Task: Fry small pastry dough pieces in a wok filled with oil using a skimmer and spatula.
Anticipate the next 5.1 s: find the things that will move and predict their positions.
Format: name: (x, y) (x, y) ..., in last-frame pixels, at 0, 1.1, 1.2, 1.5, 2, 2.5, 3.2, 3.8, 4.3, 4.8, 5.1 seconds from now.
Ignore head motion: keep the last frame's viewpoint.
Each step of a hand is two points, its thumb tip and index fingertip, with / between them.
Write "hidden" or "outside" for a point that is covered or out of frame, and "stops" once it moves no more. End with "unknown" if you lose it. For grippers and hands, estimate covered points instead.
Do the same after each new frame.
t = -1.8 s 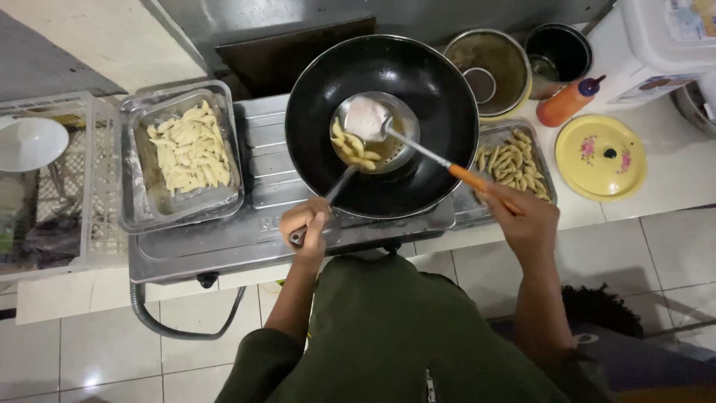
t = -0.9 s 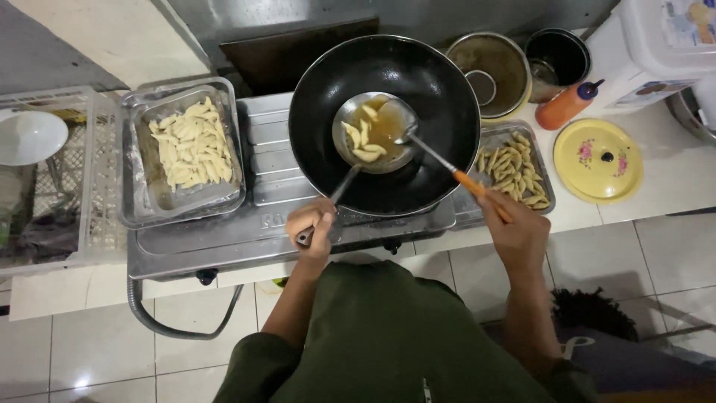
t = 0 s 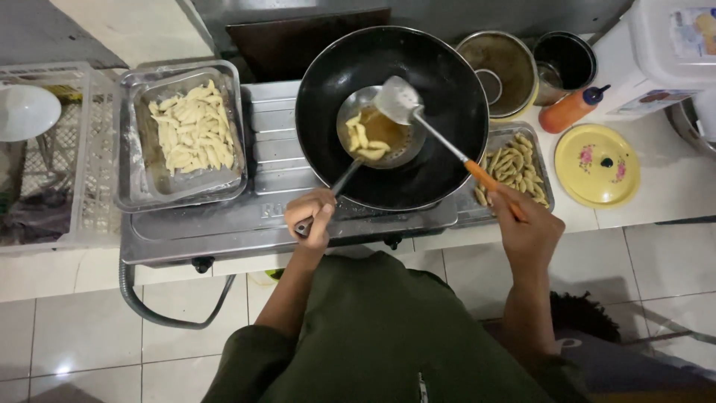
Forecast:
metal spatula with orange handle: (442, 138) (429, 141) (440, 140) (421, 162) (425, 166) (436, 161) (420, 159) (424, 158) (420, 161) (419, 160) (443, 148)
right hand: (494, 193)/(504, 181) (486, 196)/(494, 182) (490, 196)/(500, 182) (476, 205)/(484, 191) (472, 209)/(476, 199) (482, 209)/(487, 200) (471, 206)/(478, 194) (483, 203)/(491, 194) (475, 208)/(484, 196) (473, 206)/(480, 196) (489, 204)/(501, 194)

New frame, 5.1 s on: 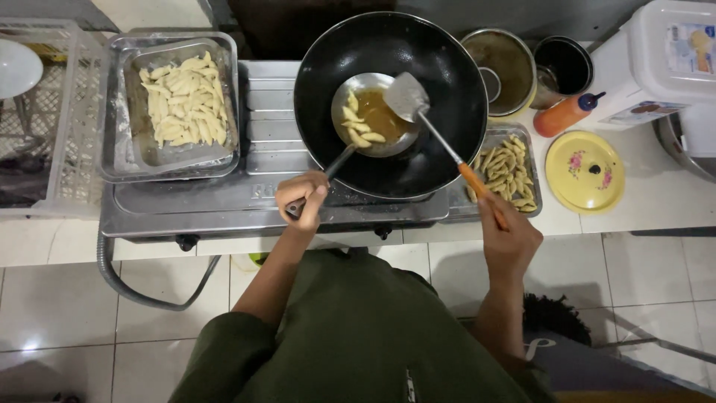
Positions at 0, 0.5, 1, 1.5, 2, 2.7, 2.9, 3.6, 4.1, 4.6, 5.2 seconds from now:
metal spatula with orange handle: (442, 140) (433, 138) (423, 138) (421, 139) (417, 142) (443, 141) (423, 155) (416, 150) (424, 150) (435, 138) (442, 144)
right hand: (483, 200)/(494, 191) (478, 200)/(490, 190) (477, 201)/(487, 190) (471, 199)/(481, 188) (469, 200)/(478, 188) (483, 201)/(494, 192) (468, 206)/(476, 195) (466, 208)/(473, 198) (467, 206)/(474, 195) (472, 194)/(479, 186) (484, 200)/(494, 189)

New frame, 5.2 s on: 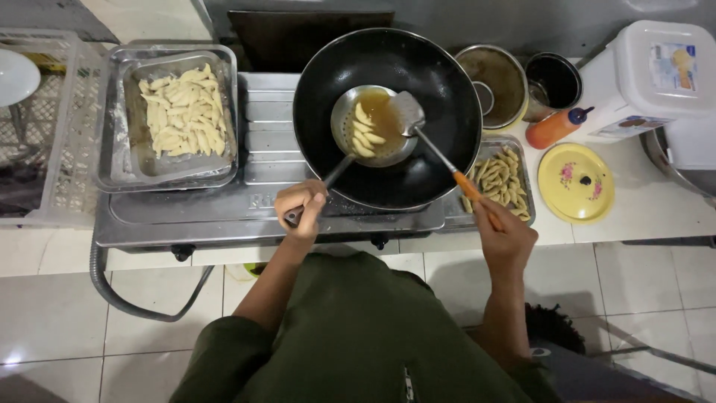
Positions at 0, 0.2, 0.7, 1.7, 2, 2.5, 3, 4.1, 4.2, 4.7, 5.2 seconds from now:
metal skimmer with dark handle: (368, 137) (368, 136) (364, 135) (357, 141) (359, 146) stops
metal spatula with orange handle: (437, 151) (417, 158) (417, 162) (409, 166) (418, 165) (419, 172) (416, 154) (413, 159) (427, 148) (418, 161) (411, 160)
small batch of pastry dough pieces: (364, 132) (358, 134) (355, 132) (348, 131) (349, 138) (352, 123) (365, 133) (354, 138) (351, 140) stops
left hand: (321, 194)/(305, 211) (321, 193)/(307, 209) (316, 192)/(302, 208) (309, 185)/(292, 200) (305, 185)/(294, 204) (317, 192)/(305, 211) stops
right hand: (477, 205)/(488, 195) (468, 208)/(475, 197) (467, 213)/(473, 204) (445, 221)/(457, 209) (455, 217)/(471, 212) (469, 224)/(472, 207) (460, 207)/(461, 190) (459, 212)/(461, 194) (466, 209)/(464, 190) (464, 213)/(465, 200) (460, 213)/(464, 196)

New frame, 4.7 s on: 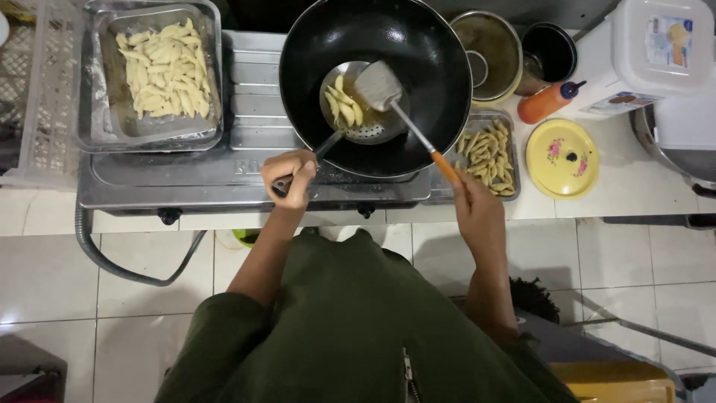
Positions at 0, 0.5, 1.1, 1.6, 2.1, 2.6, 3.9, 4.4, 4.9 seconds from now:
metal spatula with orange handle: (414, 129) (407, 128) (406, 133) (407, 137) (415, 128) (425, 128) (439, 117) (431, 126) (426, 129)
small batch of pastry dough pieces: (343, 104) (341, 106) (346, 106) (350, 104) (359, 105) (366, 95) (357, 99) (355, 105) (355, 105)
right hand: (458, 184)/(460, 170) (455, 183)/(459, 166) (455, 185)/(457, 170) (453, 184)/(455, 169) (459, 188)/(464, 169) (465, 182)/(471, 164) (471, 173)/(477, 159) (468, 179)/(474, 165) (466, 183)/(471, 171)

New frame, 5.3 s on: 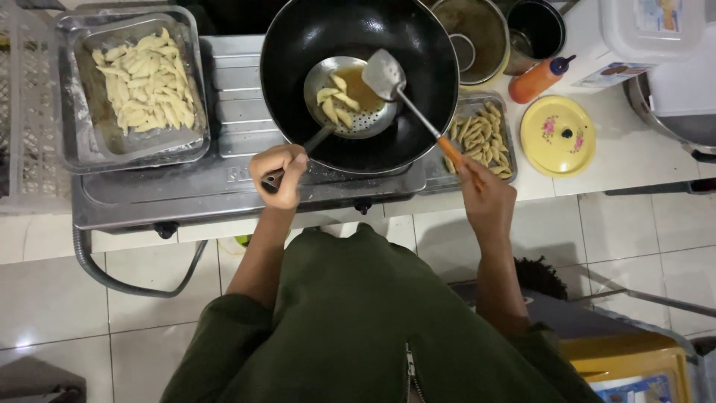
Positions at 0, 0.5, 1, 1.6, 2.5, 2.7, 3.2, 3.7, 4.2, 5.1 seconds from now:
metal skimmer with dark handle: (345, 109) (345, 108) (346, 110) (343, 109) (344, 110) (343, 109) (342, 111) (328, 94) (338, 48) (337, 48)
metal spatula with orange handle: (420, 115) (420, 117) (415, 115) (406, 126) (407, 122) (396, 121) (396, 120) (432, 101) (446, 72) (442, 72)
small batch of pastry dough pieces: (337, 101) (338, 97) (339, 95) (338, 96) (339, 91) (327, 101) (324, 98) (337, 79) (348, 26) (344, 27)
left hand: (300, 157)/(282, 176) (296, 158)/(280, 177) (296, 159)/(281, 179) (297, 160)/(284, 178) (297, 163)/(282, 181) (296, 162)/(282, 181) (300, 162)/(283, 182) (282, 152)/(267, 163) (266, 115)/(252, 130) (265, 112)/(256, 128)
right hand: (462, 168)/(467, 156) (462, 169)/(468, 157) (457, 169)/(463, 159) (453, 173)/(458, 163) (450, 172)/(455, 160) (450, 171)/(456, 158) (452, 169)/(455, 158) (486, 166)/(493, 156) (496, 150)/(503, 140) (492, 146)/(499, 138)

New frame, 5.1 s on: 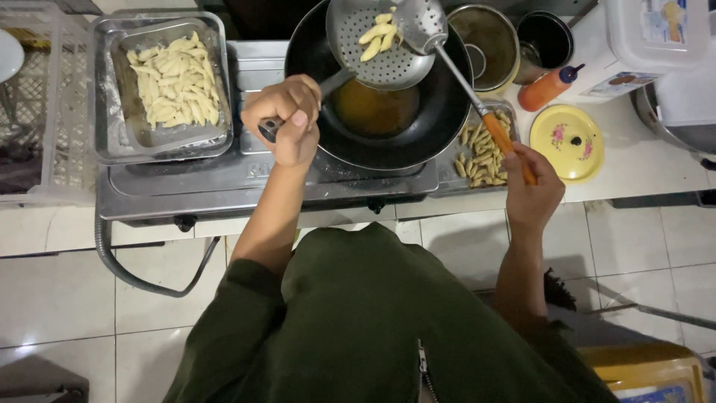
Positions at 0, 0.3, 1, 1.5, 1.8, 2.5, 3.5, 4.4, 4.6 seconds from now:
metal skimmer with dark handle: (371, 54) (367, 92) (367, 113) stops
metal spatula with orange handle: (462, 82) (444, 108) (442, 120) (428, 133) (435, 120) (420, 137) (410, 135) (426, 87) (419, 90)
small batch of pastry dough pieces: (379, 35) (370, 82) (375, 97) (361, 104) (357, 109) (356, 110) (359, 126) (377, 94) (378, 93)
left hand: (302, 111)/(290, 127) (321, 137)/(308, 152) (316, 159)/(307, 178) (329, 171)/(314, 186) (322, 168)/(309, 184) (321, 167)/(310, 186) stops
right hand: (510, 153)/(516, 145) (498, 164)/(503, 157) (482, 172)/(489, 161) (475, 179)/(479, 169) (481, 174)/(487, 161) (469, 184)/(473, 174) (467, 183)/(471, 171) (465, 157)/(466, 141) (455, 154)/(455, 143)

